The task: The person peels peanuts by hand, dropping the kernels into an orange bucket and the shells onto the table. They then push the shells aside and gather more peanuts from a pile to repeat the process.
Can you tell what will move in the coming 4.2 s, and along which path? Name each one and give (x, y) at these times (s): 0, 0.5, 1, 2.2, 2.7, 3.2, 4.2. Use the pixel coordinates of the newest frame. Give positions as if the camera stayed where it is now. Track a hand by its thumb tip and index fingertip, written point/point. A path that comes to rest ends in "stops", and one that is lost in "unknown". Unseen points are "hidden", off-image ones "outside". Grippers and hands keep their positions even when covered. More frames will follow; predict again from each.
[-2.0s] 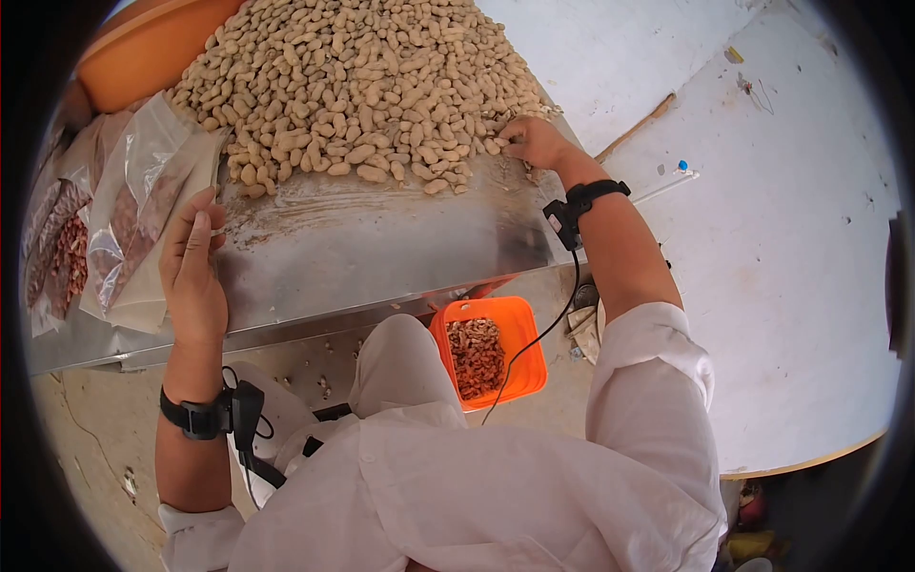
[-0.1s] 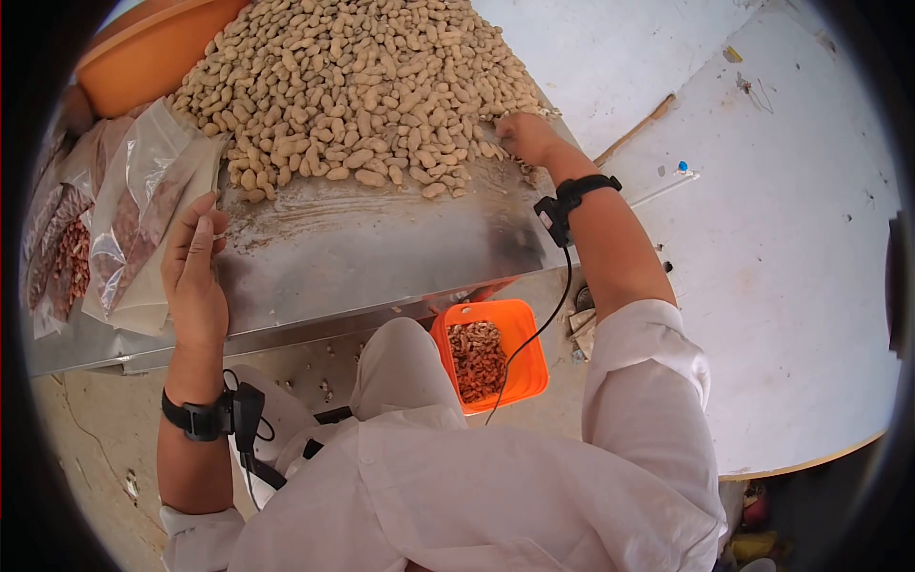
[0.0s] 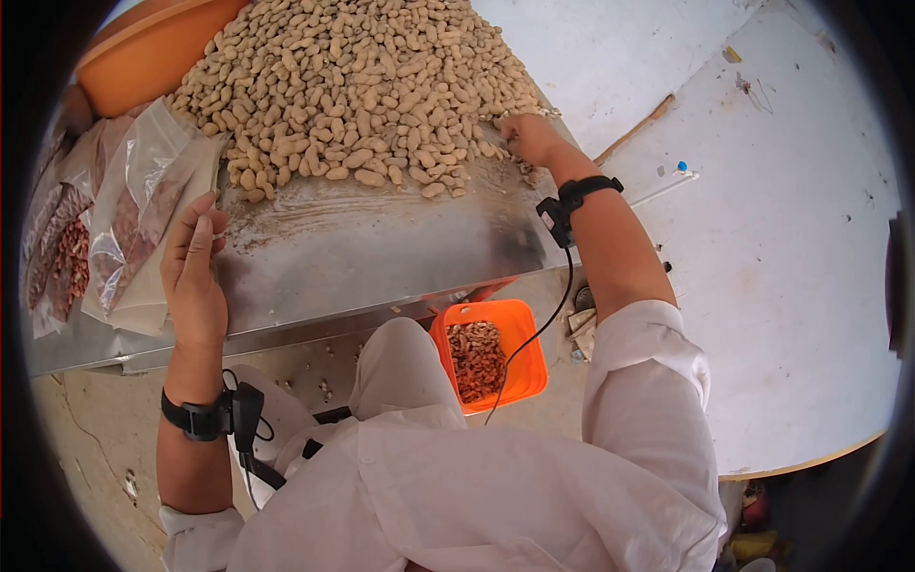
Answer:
right hand: (513, 146)/(507, 136) (509, 155)/(501, 140) (527, 164)/(521, 157) (517, 131)/(504, 119) (500, 142)/(495, 135) (495, 140)/(487, 130) (532, 161)/(532, 155)

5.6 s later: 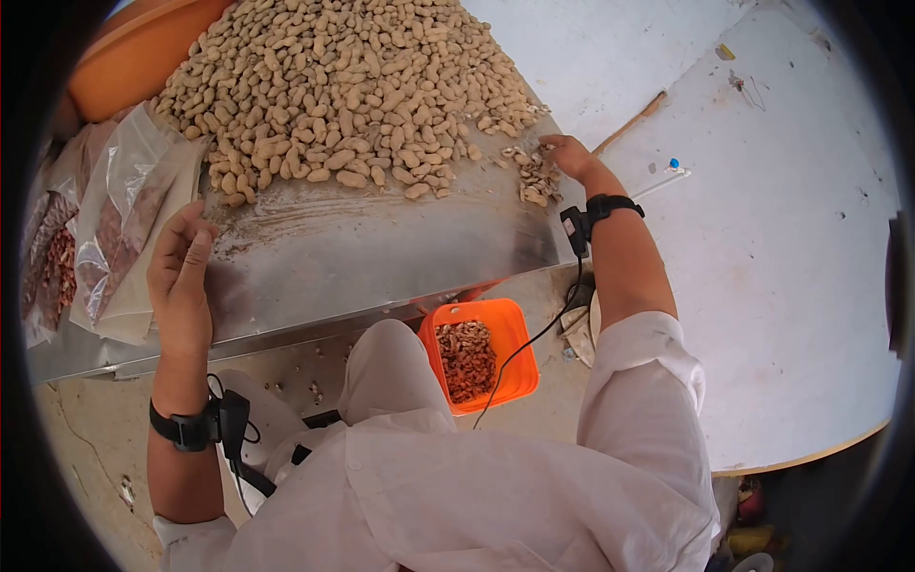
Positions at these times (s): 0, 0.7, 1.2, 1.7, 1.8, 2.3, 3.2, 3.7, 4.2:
bunch of broken peanut shells: (536, 174) (533, 176) (523, 179) (521, 180) (521, 181) (519, 184) (526, 192) (524, 196) (545, 201)
left hand: (201, 233)/(202, 203) (202, 233)/(202, 205) (201, 235)/(203, 207) (203, 235)/(207, 212) (202, 236)/(206, 212) (206, 237)/(213, 217) stops
right hand: (547, 153)/(540, 145) (528, 150)/(528, 146) (503, 171)/(510, 147) (509, 169)/(508, 154) (509, 170)/(509, 157) (510, 186)/(508, 162) (505, 192)/(521, 155) (508, 184)/(510, 177) (523, 177)/(525, 171)

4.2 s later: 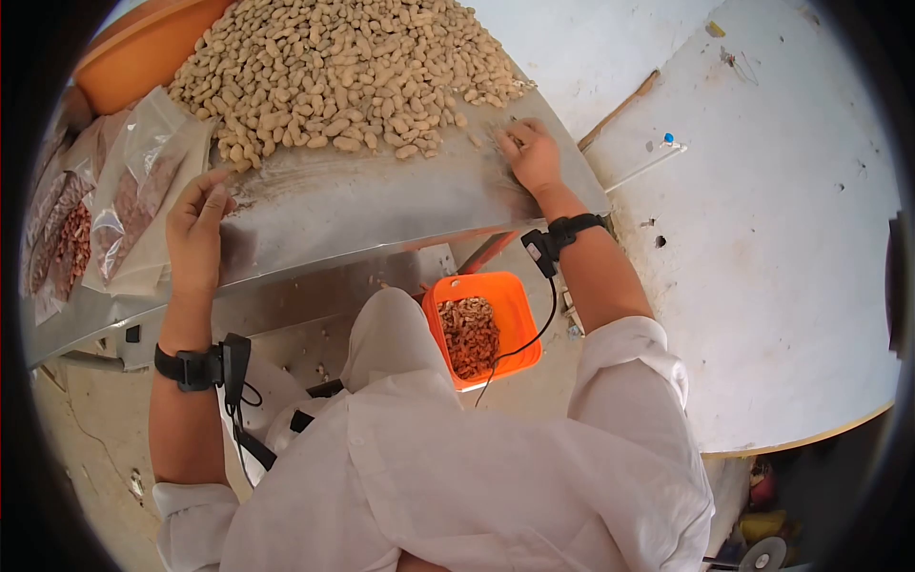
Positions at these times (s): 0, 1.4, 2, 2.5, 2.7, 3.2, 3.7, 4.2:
bunch of broken peanut shells: (516, 142) (534, 157) (521, 116) (524, 135) (530, 155) (559, 270) hidden hidden
left hand: (219, 188)/(226, 174) (222, 190)/(229, 176) (232, 195)/(239, 184) stops
right hand: (505, 136)/(507, 132) (532, 166)/(531, 153) (520, 123)/(512, 118) (516, 143)/(516, 142) (525, 166)/(524, 164) (557, 280)/(554, 276) (515, 253)/(513, 251) (477, 143)/(470, 139)

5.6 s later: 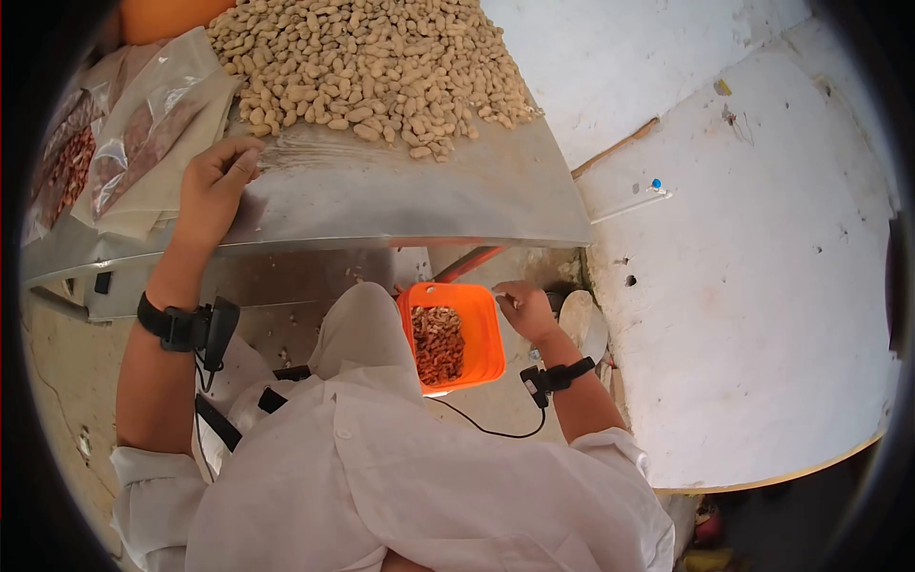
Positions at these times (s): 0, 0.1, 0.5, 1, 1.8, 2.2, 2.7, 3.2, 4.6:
small peanut shell piece: (506, 297) (509, 289) (498, 269) hidden hidden hidden hidden hidden hidden
left hand: (251, 154)/(259, 151) (251, 154)/(259, 150) (253, 155)/(261, 151) (256, 155)/(263, 153) (255, 153)/(264, 152) (254, 152)/(260, 150) (254, 153)/(263, 150) (263, 149)/(274, 145) (348, 69)/(355, 58)
right hand: (502, 299)/(501, 291) (499, 284)/(496, 276) (482, 258)/(481, 251) (523, 213)/(533, 195) (521, 178)/(531, 168) (519, 178)/(523, 174) (525, 177)/(526, 177) (489, 151)/(493, 140) (364, 59)/(367, 46)

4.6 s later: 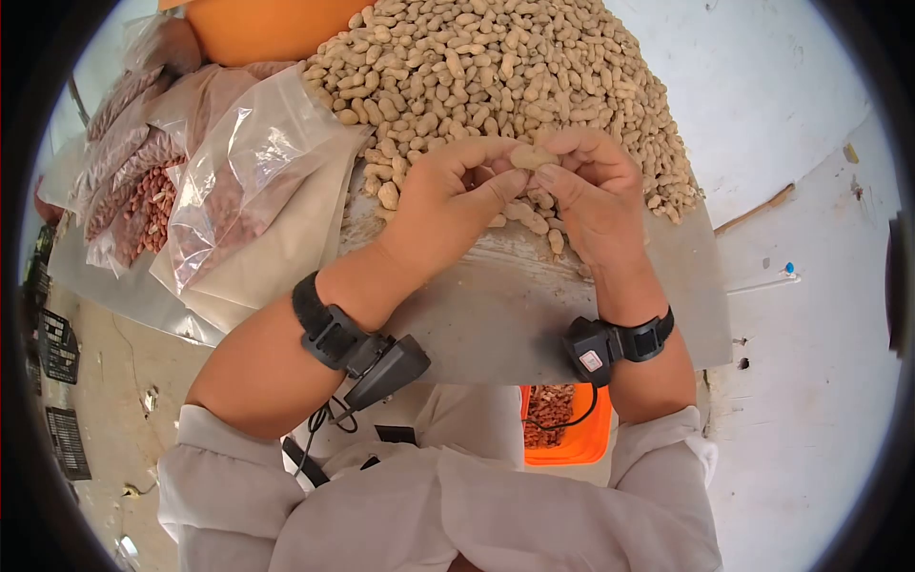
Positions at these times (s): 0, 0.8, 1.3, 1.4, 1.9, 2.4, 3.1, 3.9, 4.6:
large tan peanut pod: (532, 157) (527, 161) (514, 171) (512, 171) (512, 173) (509, 161) (519, 161) (503, 167) (511, 162)
left hand: (521, 177)/(527, 155) (514, 177)/(523, 166) (538, 188)/(536, 157) (533, 186)/(532, 158) (528, 182)/(533, 165) (512, 165)/(522, 169) (495, 151)/(508, 156) (480, 154)/(504, 175) (510, 172)/(510, 181)
right hand: (545, 167)/(549, 146) (537, 170)/(529, 158) (518, 182)/(513, 182) (515, 183)/(508, 183) (512, 185)/(502, 181) (516, 184)/(503, 157) (527, 167)/(517, 145) (518, 177)/(512, 160) (528, 171)/(519, 156)

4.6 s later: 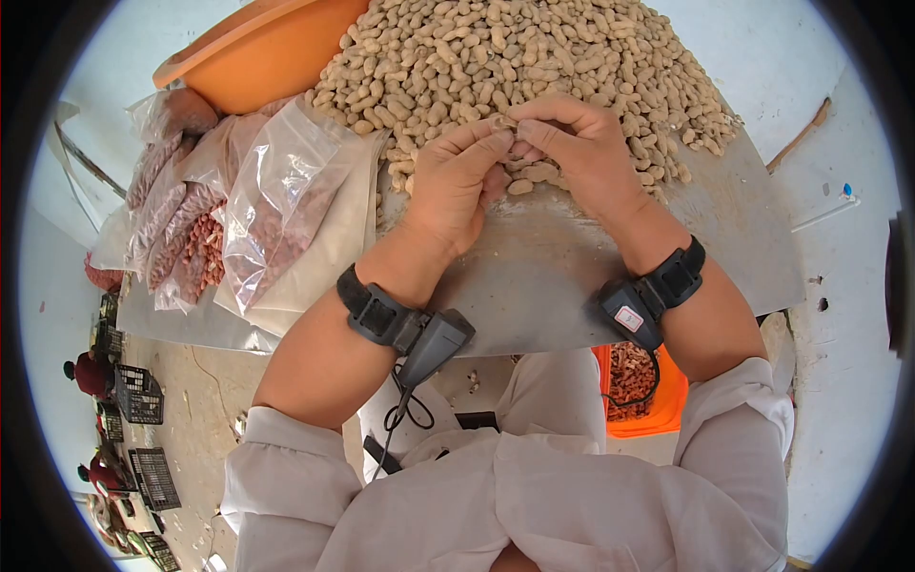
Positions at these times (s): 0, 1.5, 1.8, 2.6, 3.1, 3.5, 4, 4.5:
large tan peanut pod: (505, 124) (529, 120) (522, 116) (503, 145) hidden hidden hidden hidden
left hand: (506, 134)/(509, 142) (534, 215)/(548, 210) (496, 145)/(524, 158) (450, 116)/(484, 128) (468, 116)/(489, 128) (502, 132)/(512, 131) (509, 130)/(521, 133) (499, 132)/(511, 141)
right hand: (524, 128)/(514, 117) (539, 129)/(522, 105) (535, 130)/(522, 114) (529, 158)/(516, 145) (528, 159)/(516, 145) (528, 138)/(514, 115) (520, 147)/(498, 125) (513, 147)/(498, 133)

